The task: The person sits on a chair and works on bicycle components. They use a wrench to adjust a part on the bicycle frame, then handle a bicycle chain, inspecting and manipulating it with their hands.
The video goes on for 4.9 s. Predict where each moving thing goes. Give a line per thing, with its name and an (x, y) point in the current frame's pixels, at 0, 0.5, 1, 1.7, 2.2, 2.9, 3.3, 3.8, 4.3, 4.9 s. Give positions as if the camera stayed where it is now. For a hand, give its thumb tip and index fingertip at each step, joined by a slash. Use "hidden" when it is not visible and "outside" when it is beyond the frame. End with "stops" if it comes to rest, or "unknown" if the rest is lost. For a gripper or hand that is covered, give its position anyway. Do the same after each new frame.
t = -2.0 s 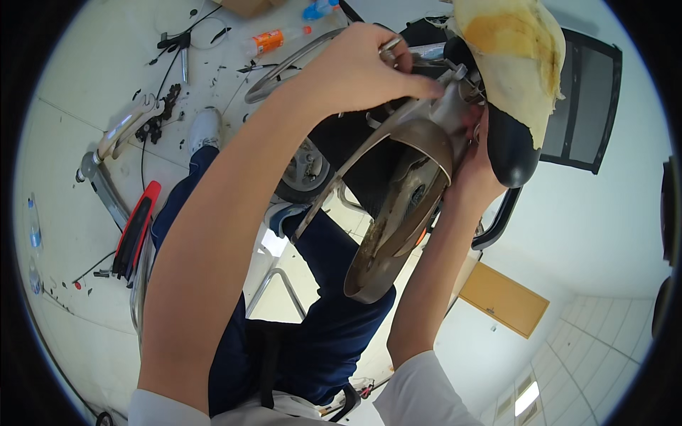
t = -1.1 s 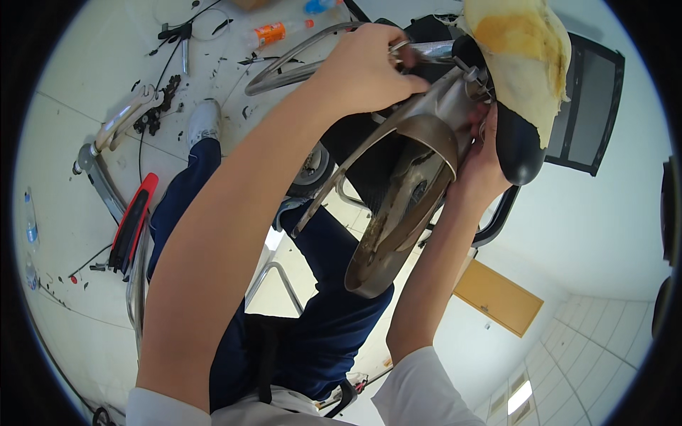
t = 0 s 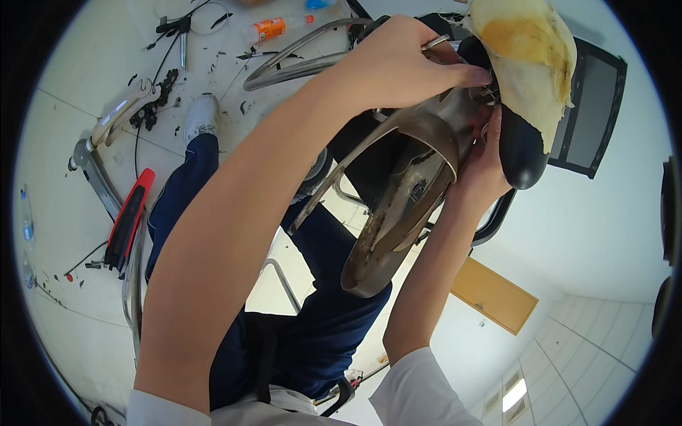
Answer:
champagne bicycle frame with worn foam saddle: (439, 128) (441, 129) (440, 128) (419, 141) (455, 141) (465, 152) (471, 151) (483, 179) (497, 296) (480, 222)
silver quick-release lever with bolt: (433, 44) (435, 44) (422, 27) (419, 89) (409, 174) (462, 190) (479, 228) (489, 272) (492, 289) hidden
left hand: (485, 92)/(453, 75) (479, 90)/(467, 77) (474, 61)/(452, 68) (434, 24)/(420, 75) (518, 67)/(465, 103) (577, 89)/(529, 113) (591, 125)/(530, 146) (564, 240)/(532, 266) (491, 302)/(475, 292) (419, 272)/(388, 243)
right hand: (498, 112)/(510, 106) (502, 112)/(514, 102) (504, 119)/(513, 109) (478, 131)/(493, 120) (409, 196)/(415, 188) (406, 195)/(407, 188) (408, 192)/(409, 186) (400, 190)/(404, 181) (536, 306)/(541, 253) (510, 211)/(533, 222)

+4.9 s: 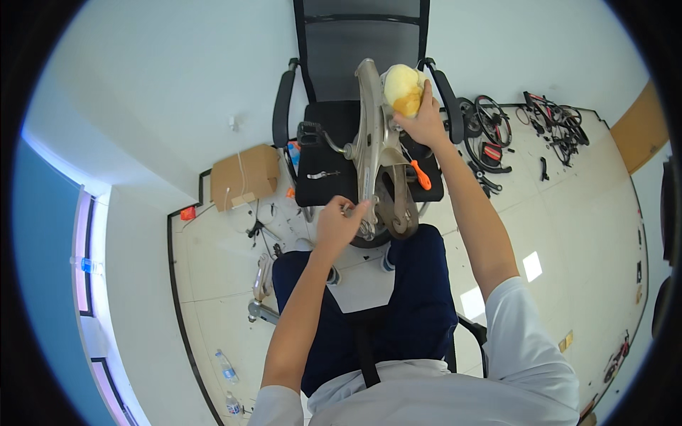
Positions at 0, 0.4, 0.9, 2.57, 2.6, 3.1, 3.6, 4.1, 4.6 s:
champagne bicycle frame with worn foam saddle: (373, 149) (388, 145) (388, 142) (374, 144) (371, 145) (369, 148) (361, 144) (382, 105) (365, 139)
left hand: (369, 203)/(352, 209) (394, 187)/(366, 193) (386, 193)/(362, 197) (380, 190)/(366, 205) (380, 192)/(364, 207) (355, 224)/(366, 239) (357, 227)/(368, 241) (357, 234)/(367, 251) (362, 233)/(369, 249)
right hand: (395, 114)/(432, 82) (417, 125)/(456, 100) (449, 110)/(482, 82) (384, 115)/(424, 80) (383, 121)/(424, 87) (373, 122)/(404, 77) (378, 67)/(399, 14) outside (353, 79)/(371, 26)

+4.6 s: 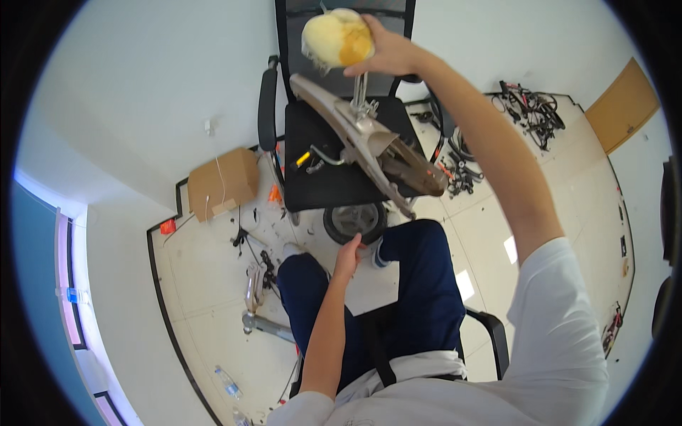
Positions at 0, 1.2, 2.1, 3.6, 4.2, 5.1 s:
champagne bicycle frame with worn foam saddle: (364, 136) (368, 128) (326, 166) (317, 124) (325, 127) (325, 127)
silver quick-release lever with bolt: hidden hidden hidden (350, 267) (363, 272) (447, 370)
left hand: (359, 232)/(366, 247) (351, 242)/(355, 254) (339, 252)/(346, 257) (359, 258)/(361, 265) (367, 275)/(364, 271) (430, 378)/(427, 369)
right hand: (350, 74)/(366, 18) (424, 50)/(436, 32) (344, 199)/(345, 158) (273, 91)/(283, 84) (370, 273)/(367, 271) (474, 369)/(476, 363)

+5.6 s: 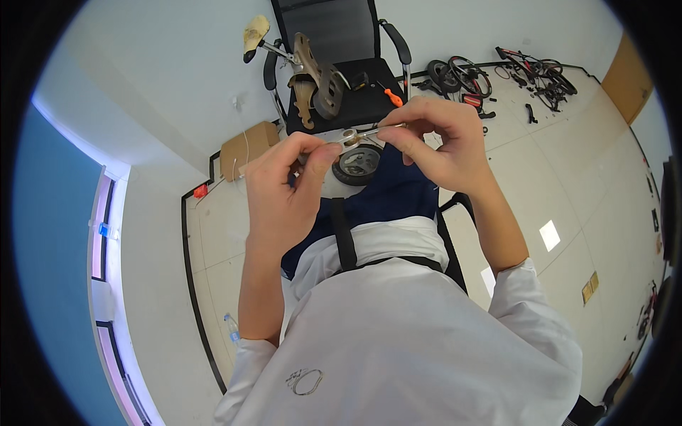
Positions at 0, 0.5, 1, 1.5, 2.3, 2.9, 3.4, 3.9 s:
silver quick-release lever with bolt: (351, 136) (341, 136) (350, 129) (311, 114) (324, 125) (360, 185) (138, 137) (240, 148)
left hand: (328, 146)/(326, 157) (309, 132)/(329, 155) (312, 146)/(315, 143) (283, 131)/(286, 132) (298, 145)/(299, 143) (339, 192)/(343, 187) (147, 178)/(157, 166) (233, 154)/(239, 155)
right hand: (386, 134)/(386, 127) (371, 134)/(362, 151) (396, 116)/(390, 125) (386, 143)/(405, 143) (378, 156)/(359, 91) (390, 189)/(362, 163) (390, 167)/(377, 138) (387, 164)/(378, 140)

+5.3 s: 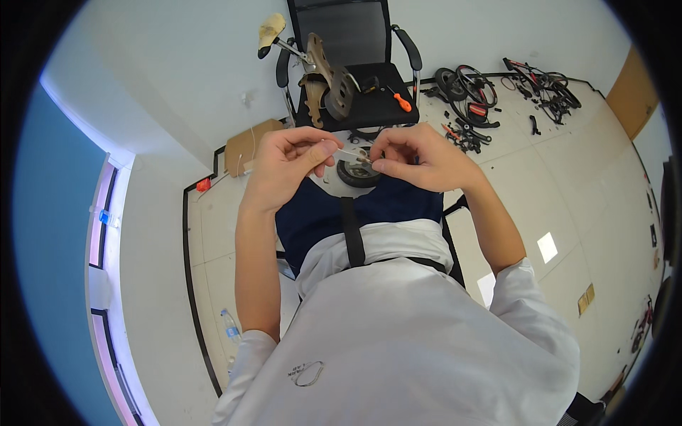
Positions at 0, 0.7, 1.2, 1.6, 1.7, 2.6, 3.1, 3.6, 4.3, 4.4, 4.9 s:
silver quick-release lever with bolt: (359, 157) (359, 144) (356, 142) (362, 151) (362, 148) (357, 144) (344, 136) (351, 136) (361, 146) (361, 146) (352, 122)
left hand: (331, 143)/(338, 144) (347, 159)/(348, 140) (340, 153)/(340, 136) (356, 159)/(358, 142) (355, 157)/(354, 141) (347, 155)/(339, 139) (327, 147)/(322, 130) (333, 149)/(328, 128) (334, 161)/(330, 146) (335, 160)/(332, 151) (333, 149)/(338, 141)
right hand: (382, 166)/(381, 163) (387, 154)/(395, 145) (396, 146)/(397, 136) (391, 155)/(389, 145) (392, 155)/(393, 145) (399, 147)/(400, 142) (402, 140)/(395, 128) (399, 133)/(391, 125) (402, 127)/(396, 124) (402, 128)/(395, 126) (390, 155)/(384, 141)

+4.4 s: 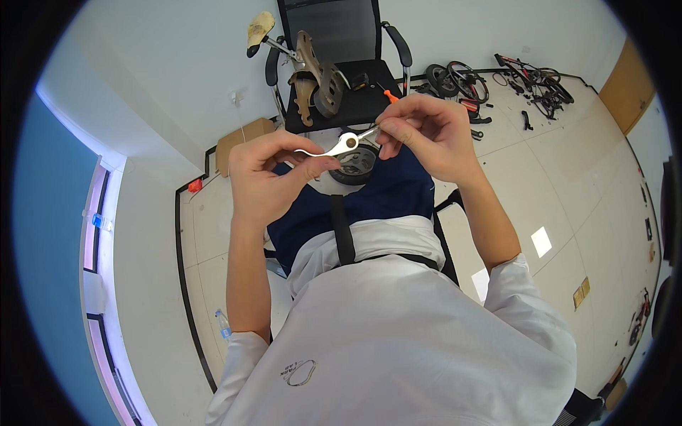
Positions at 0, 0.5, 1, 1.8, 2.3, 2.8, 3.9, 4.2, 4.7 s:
silver quick-release lever with bolt: (347, 143) (338, 119) (328, 117) (335, 126) (332, 153) (300, 179) (292, 198) (289, 195) (304, 153)
left hand: (321, 158)/(318, 148) (319, 146)/(325, 138) (305, 140)/(311, 143) (317, 144)/(318, 139) (319, 159)/(326, 164) (291, 176)/(296, 185) (282, 193)/(281, 197) (300, 192)/(285, 191) (319, 153)/(303, 148)
right hand: (389, 124)/(382, 122) (377, 151)/(371, 137) (401, 104)/(396, 93) (380, 146)/(371, 125) (402, 160)/(409, 156) (412, 204)/(435, 187) (378, 99)/(378, 96) (379, 101)/(381, 98) (347, 130)/(348, 133)

